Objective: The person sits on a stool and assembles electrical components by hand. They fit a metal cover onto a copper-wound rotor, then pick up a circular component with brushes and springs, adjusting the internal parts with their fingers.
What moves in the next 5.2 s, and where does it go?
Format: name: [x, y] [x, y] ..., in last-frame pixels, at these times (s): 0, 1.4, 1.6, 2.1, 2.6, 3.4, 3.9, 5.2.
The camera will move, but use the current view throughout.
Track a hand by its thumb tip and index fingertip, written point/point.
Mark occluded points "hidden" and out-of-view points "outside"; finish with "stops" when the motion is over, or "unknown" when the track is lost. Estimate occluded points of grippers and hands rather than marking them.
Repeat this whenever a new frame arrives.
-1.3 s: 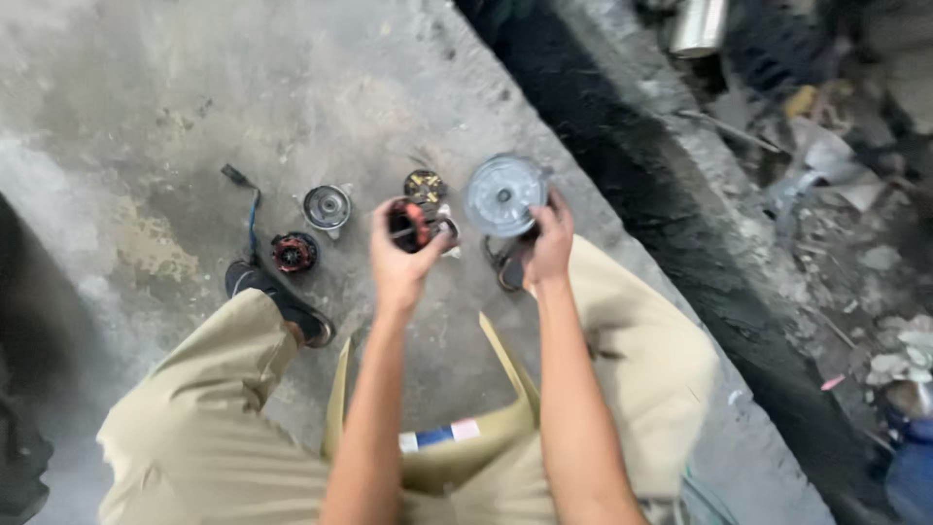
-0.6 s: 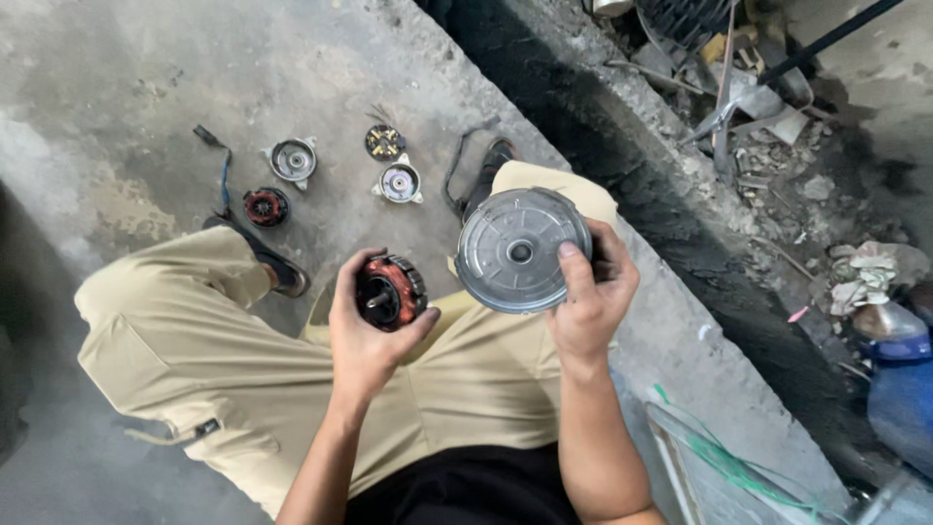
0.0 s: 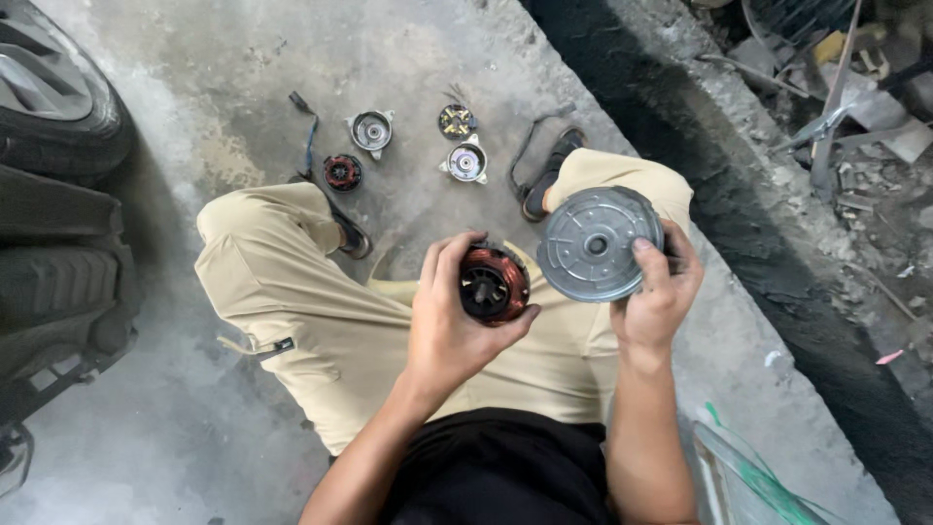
copper-wound rotor: [493, 283] [481, 293] [484, 294] [490, 291] [436, 278] [430, 277] [442, 280] [454, 272]
round flat metal cover: [599, 244] [590, 260] [589, 262] [580, 261] [567, 254] [541, 258] stops
left hand: [531, 308]/[477, 233] [516, 317]/[473, 245] [519, 318]/[475, 244] [525, 317]/[482, 239] [395, 287]/[452, 237] [383, 270]/[424, 230] [385, 259]/[448, 234] [446, 280]/[445, 236]
right hand: [642, 245]/[641, 224] [633, 260]/[630, 240] [631, 263]/[628, 241] [620, 259]/[620, 239] [617, 253]/[566, 211] [594, 246]/[551, 200] [587, 246]/[542, 203] [596, 261]/[557, 216]

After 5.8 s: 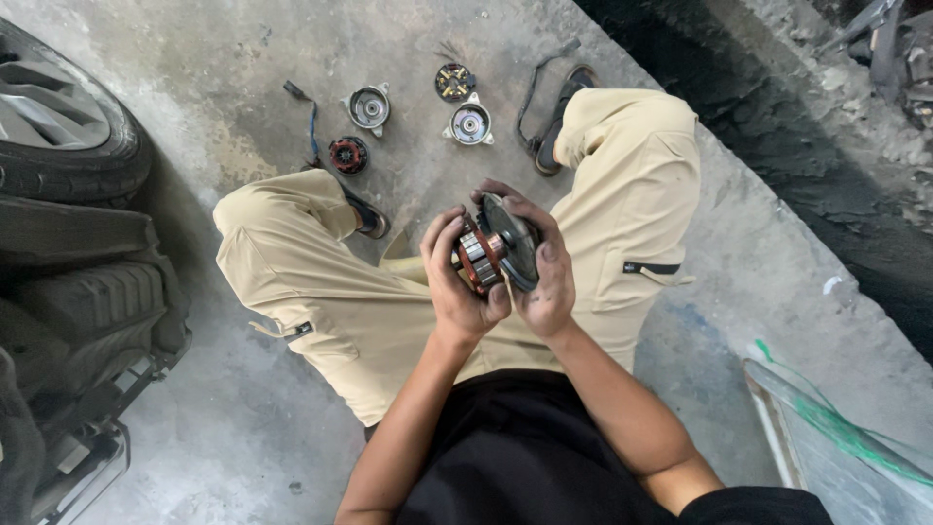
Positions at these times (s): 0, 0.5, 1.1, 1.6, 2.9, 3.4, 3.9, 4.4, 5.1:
copper-wound rotor: [478, 257] [470, 249] [480, 249] [465, 263] [509, 251] [489, 240] [463, 251] [472, 183] [451, 92]
round flat metal cover: [510, 241] [502, 240] [502, 236] [485, 251] [527, 229] [509, 217] [480, 236] [499, 162] [483, 76]
left hand: [507, 276]/[453, 221] [494, 266]/[447, 212] [509, 267]/[457, 213] [494, 295]/[451, 234] [544, 273]/[477, 213] [526, 253]/[459, 198] [505, 264]/[438, 217] [496, 220]/[431, 157] [484, 138]/[410, 41]
right hand: [546, 245]/[508, 205] [529, 245]/[492, 206] [529, 236]/[490, 195] [506, 237]/[470, 202] [569, 219]/[512, 184] [567, 196]/[514, 157] [509, 245]/[456, 190] [515, 159]/[466, 153] [499, 53]/[447, 52]

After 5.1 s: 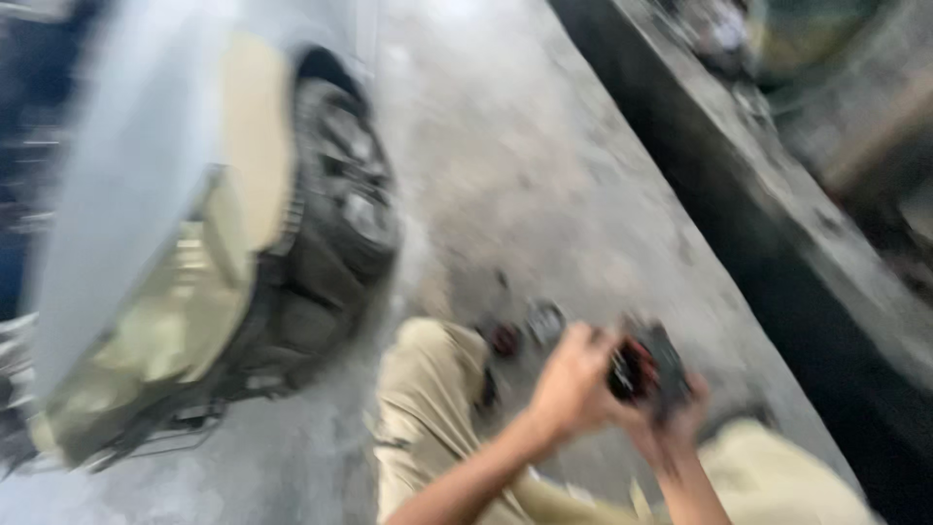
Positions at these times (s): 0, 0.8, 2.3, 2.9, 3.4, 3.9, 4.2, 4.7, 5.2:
copper-wound rotor: [633, 372] [683, 400] [654, 407] [619, 428] [618, 430] [618, 444] [624, 434] [630, 421] [615, 446]
round flat metal cover: [663, 370] [712, 401] [659, 384] [630, 410] [626, 409] [627, 422] [628, 415] [633, 402] [618, 426]
left hand: [640, 418]/[621, 326] [687, 447]/[677, 359] [658, 418]/[641, 360] [615, 452]/[605, 391] [616, 462]/[608, 400] [610, 479]/[606, 412] [621, 465]/[608, 402] [629, 444]/[615, 390] [619, 453]/[617, 419]
right hand: [686, 364]/[643, 338] [740, 440]/[723, 365] [732, 409]/[681, 384] [625, 462]/[649, 401] [655, 454]/[652, 400] [630, 472]/[644, 408] [633, 454]/[650, 408] [641, 432]/[651, 393] [617, 474]/[621, 450]

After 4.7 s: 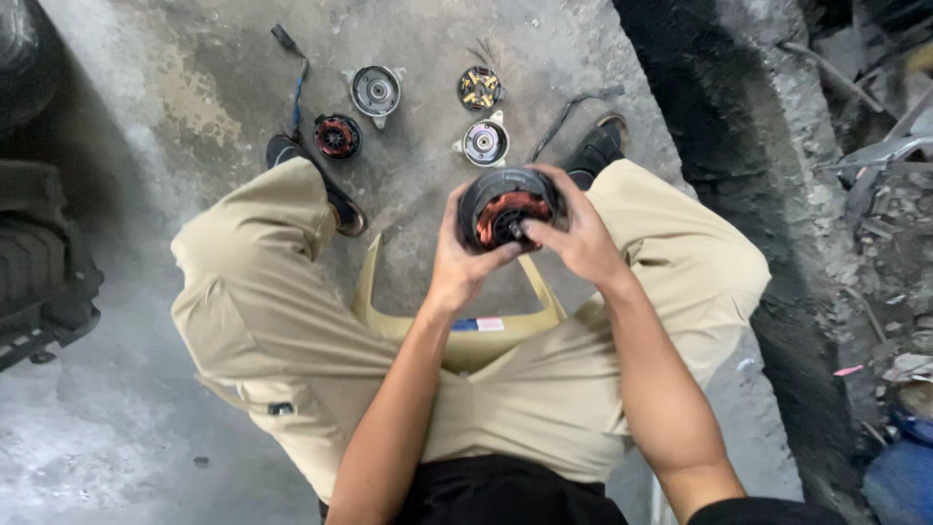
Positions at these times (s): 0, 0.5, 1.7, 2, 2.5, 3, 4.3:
copper-wound rotor: [512, 219] [510, 273] [559, 300] [570, 304] [565, 322] [559, 358] [519, 312]
round flat metal cover: [510, 194] [509, 250] [536, 291] [541, 301] [547, 296] [537, 333] [487, 316]
left hand: [519, 251]/[484, 183] [512, 271]/[498, 226] [515, 309]/[540, 232] [533, 328]/[550, 251] [536, 310]/[543, 229] [525, 355]/[554, 267] [489, 324]/[523, 267]
right hand: [526, 228]/[528, 173] [523, 313]/[527, 296] [553, 328]/[574, 274] [575, 329]/[585, 264] [561, 328]/[577, 272] [586, 378]/[567, 295] [575, 380]/[542, 286]

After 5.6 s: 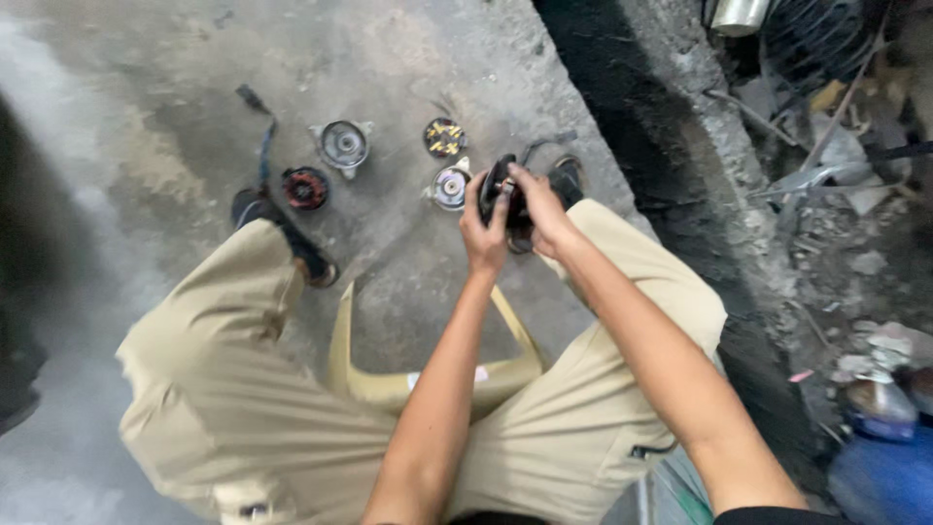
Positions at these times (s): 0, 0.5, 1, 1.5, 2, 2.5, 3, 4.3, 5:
copper-wound rotor: [515, 200] [510, 209] [496, 229] [499, 230] [499, 231] [506, 207] [507, 207] [632, 95] [627, 106]
round flat metal cover: [494, 190] [486, 204] [471, 211] [473, 216] [470, 217] [449, 211] [456, 211] [503, 180] [498, 153]
left hand: [506, 183]/[487, 159] [494, 200]/[490, 175] [482, 226]/[480, 172] [479, 232]/[482, 189] [474, 230]/[475, 187] [447, 221]/[437, 174] [459, 219]/[445, 181] [508, 173]/[486, 169] [500, 152]/[474, 137]
right hand: [506, 154]/[495, 169] [505, 171]/[506, 180] [489, 197]/[492, 207] [486, 204]/[490, 210] [488, 205]/[488, 209] [503, 182]/[485, 194] [507, 182]/[485, 194] [685, 59]/[612, 67] [675, 75]/[613, 78]

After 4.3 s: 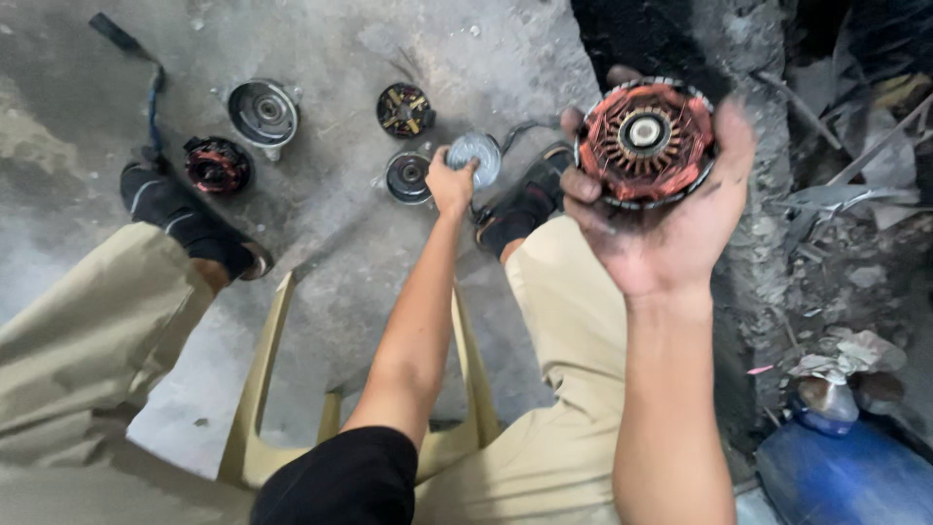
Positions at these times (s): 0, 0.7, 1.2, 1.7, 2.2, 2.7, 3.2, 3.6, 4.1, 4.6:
copper-wound rotor: [646, 143] [636, 155] [626, 154] [626, 147] [648, 146] [604, 143] [619, 143] [583, 137] [622, 133] [616, 115]
round flat metal cover: [474, 159] [471, 122] [475, 122] [473, 125] stops
metal motor housing with three tabs: [410, 178] [410, 178] [410, 178] [410, 178] [410, 178] [410, 178] [400, 178] [406, 177] [421, 188] [440, 191]
left hand: [481, 151]/[454, 140] [474, 119]/[441, 96] [475, 120]/[444, 96] [477, 122]/[445, 107] [371, 191]/[352, 176] [402, 179]/[383, 157] [395, 180]/[379, 158] [399, 179]/[379, 154] [411, 192]/[411, 161] [421, 205]/[427, 157]
right hand: [746, 102]/[624, 89] [721, 118]/[623, 103] [705, 116]/[612, 101] [709, 103]/[612, 94] [724, 110]/[638, 111] [666, 108]/[592, 108] [682, 114]/[607, 113] [650, 109]/[574, 105] [701, 95]/[609, 83] [676, 89]/[618, 62]

